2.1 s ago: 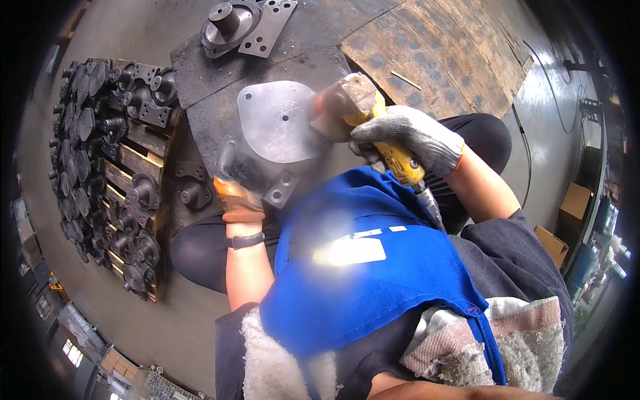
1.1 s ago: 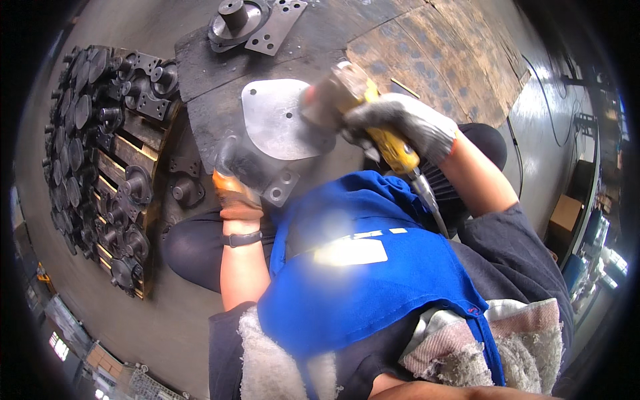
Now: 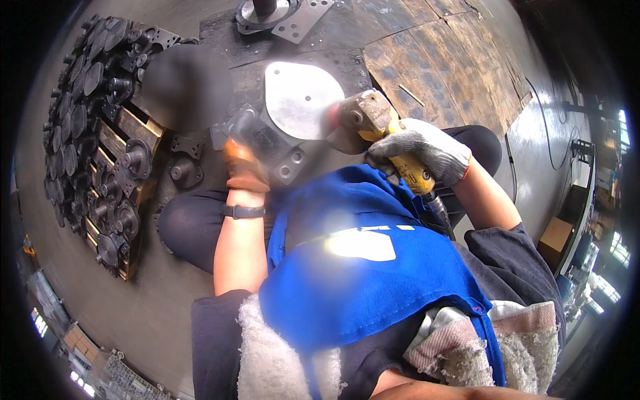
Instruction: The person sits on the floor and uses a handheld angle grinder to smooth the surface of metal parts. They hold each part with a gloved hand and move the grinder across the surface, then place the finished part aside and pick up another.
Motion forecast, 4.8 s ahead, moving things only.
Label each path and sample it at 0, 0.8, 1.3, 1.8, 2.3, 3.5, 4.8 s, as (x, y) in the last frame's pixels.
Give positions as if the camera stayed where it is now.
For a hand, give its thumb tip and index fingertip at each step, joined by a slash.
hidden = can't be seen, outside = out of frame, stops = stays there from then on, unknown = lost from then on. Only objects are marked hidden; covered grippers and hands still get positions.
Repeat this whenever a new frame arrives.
yellow angle grinder: (388, 140) (462, 73) (511, 85) (507, 72) (500, 64) (436, 55) (352, 34)
flanged metal casting with bracket: (290, 118) (310, 113) (411, 25) outside outside stops
flanged metal casting with bracket: (280, 14) (280, 14) (280, 14) (280, 14) (280, 14) (280, 67) (280, 78)
left hand: (245, 115)/(259, 106) (277, 112)/(285, 94) (398, 12)/(396, 11) outside outside (286, 53)/(255, 56) (366, 62)/(364, 43)
right hand: (376, 150)/(375, 155) (467, 68)/(445, 67) (515, 85)/(497, 71) (509, 73)/(495, 64) (506, 63)/(492, 59) (432, 46)/(409, 50) (346, 45)/(332, 44)

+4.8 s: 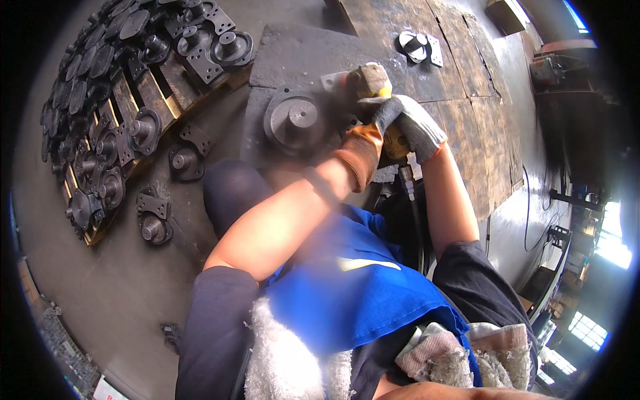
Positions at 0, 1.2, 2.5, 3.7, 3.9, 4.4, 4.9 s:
yellow angle grinder: (381, 108) (409, 166) (386, 129) (366, 134) (368, 141) (371, 141) (361, 128)
left hand: (382, 134)/(387, 117) (404, 198)/(418, 181) (393, 163)/(394, 147) (370, 174)/(369, 163) (380, 173)/(382, 155) (379, 167)/(383, 148) (365, 168)/(368, 157)
right hand: (374, 119)/(363, 111) (405, 173)/(393, 166) (372, 136)/(364, 131) (354, 142)/(341, 133) (350, 152)/(338, 140) (354, 154)/(343, 140) (348, 147)/(336, 135)

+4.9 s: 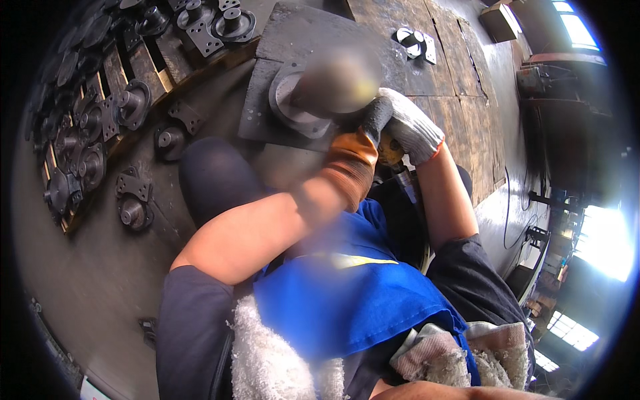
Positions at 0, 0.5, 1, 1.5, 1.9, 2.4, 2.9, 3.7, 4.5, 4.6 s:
yellow angle grinder: (369, 106) (383, 123) (384, 125) (376, 119) (408, 149) (402, 140) (405, 130) (399, 115) (384, 88) (382, 88)
left hand: (369, 147)/(371, 137) (391, 151)/(396, 137) (394, 149)/(397, 131) (384, 154)/(388, 134) (406, 165)/(406, 159) (404, 153)/(401, 148) (405, 148)/(404, 140) (397, 129)/(388, 130) (392, 103)/(378, 106) (391, 102)/(378, 105)
right hand: (359, 121)/(346, 109) (372, 133)/(360, 120) (370, 138)/(358, 127) (363, 126)/(353, 116) (396, 148)/(389, 143) (395, 136)/(382, 134) (395, 135)/(385, 130) (392, 109)/(381, 107) (384, 95)/(375, 88) (383, 94)/(374, 88)

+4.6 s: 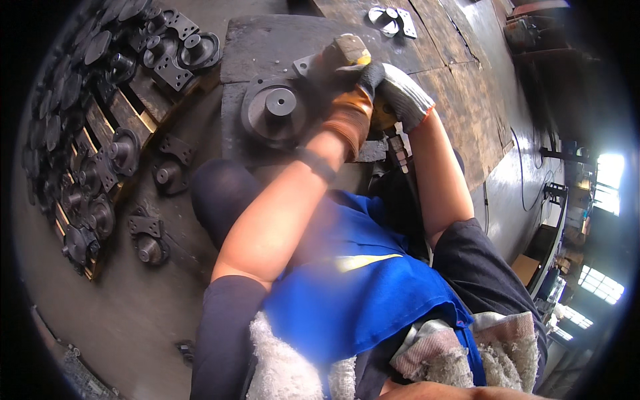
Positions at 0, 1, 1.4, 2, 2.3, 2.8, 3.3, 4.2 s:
yellow angle grinder: (362, 79) (385, 130) (390, 125) (371, 132) (428, 145) (419, 170) (396, 187) (363, 155)
flanged metal casting with bracket: (286, 106) (286, 106) (286, 106) (286, 106) (277, 90) (310, 112) (308, 118) (308, 118)
left hand: (374, 93)/(363, 97) (404, 143)/(385, 127) (399, 128)/(388, 118) (320, 139)/(302, 120) (269, 104)/(243, 77) (304, 122)/(282, 118) (392, 211)/(400, 184) (348, 174)/(353, 158)
right hand: (363, 87)/(353, 81) (382, 145)/(371, 138) (377, 138)/(367, 128) (359, 134)/(346, 136) (438, 141)/(416, 127) (417, 173)/(398, 163) (397, 214)/(382, 198) (355, 174)/(344, 163)

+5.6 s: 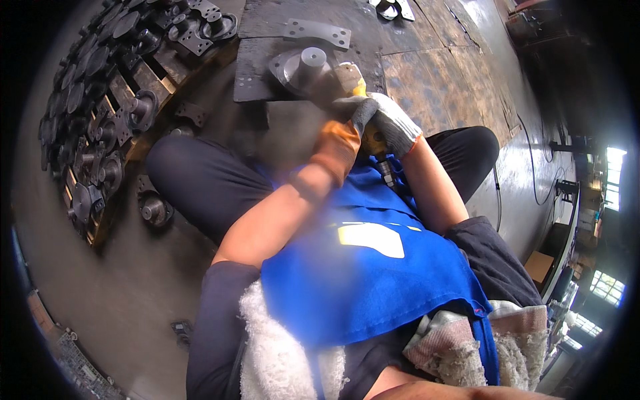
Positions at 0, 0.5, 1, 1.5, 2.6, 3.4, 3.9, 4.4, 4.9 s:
yellow angle grinder: (358, 105) (368, 99) (371, 87) (367, 88) (359, 105) (372, 98) (407, 111) (415, 114) (411, 105)
flanged metal casting with bracket: (312, 62) (312, 62) (312, 62) (312, 62) (312, 62) (312, 62) (300, 57) (301, 58) (311, 54)
left hand: (353, 130)/(352, 123) (363, 130)/(357, 120) (353, 116)/(354, 110) (366, 108)/(369, 93) (358, 131)/(360, 119) (373, 126)/(378, 109) (291, 102)/(278, 73) (294, 96)/(282, 82) (296, 37)/(279, 45)
right hand: (350, 115)/(339, 109) (355, 115)/(346, 105) (361, 97)/(351, 92) (359, 101)/(350, 92) (350, 114)/(342, 110) (362, 107)/(348, 100) (401, 104)/(388, 109) (414, 104)/(393, 106) (410, 99)/(391, 96)

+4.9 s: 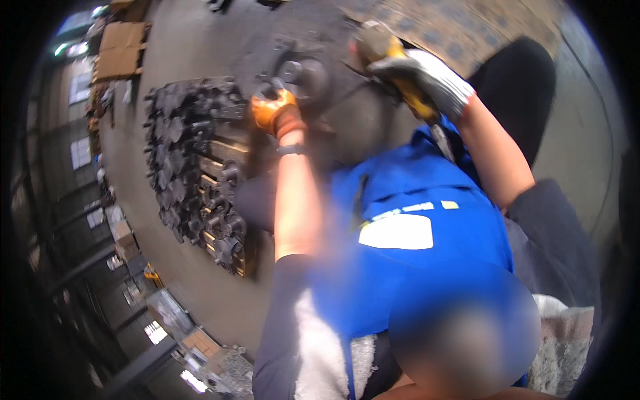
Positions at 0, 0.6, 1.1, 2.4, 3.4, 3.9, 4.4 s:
yellow angle grinder: (396, 66) (395, 73) (384, 78) (369, 80) stops
flanged metal casting with bracket: (298, 76) (310, 80) (307, 84) stops
left hand: (272, 77)/(271, 89) (272, 77)/(261, 83) (292, 96)/(294, 104) (403, 124)/(392, 96) (395, 107)/(397, 96) (396, 110)/(396, 99) (392, 111)/(389, 97)
right hand: (382, 65)/(374, 69) (382, 73)/(385, 81) (371, 79)/(375, 86) (358, 91)/(346, 88) (358, 94)/(350, 92) (360, 99)/(349, 95) (358, 88)/(351, 90)

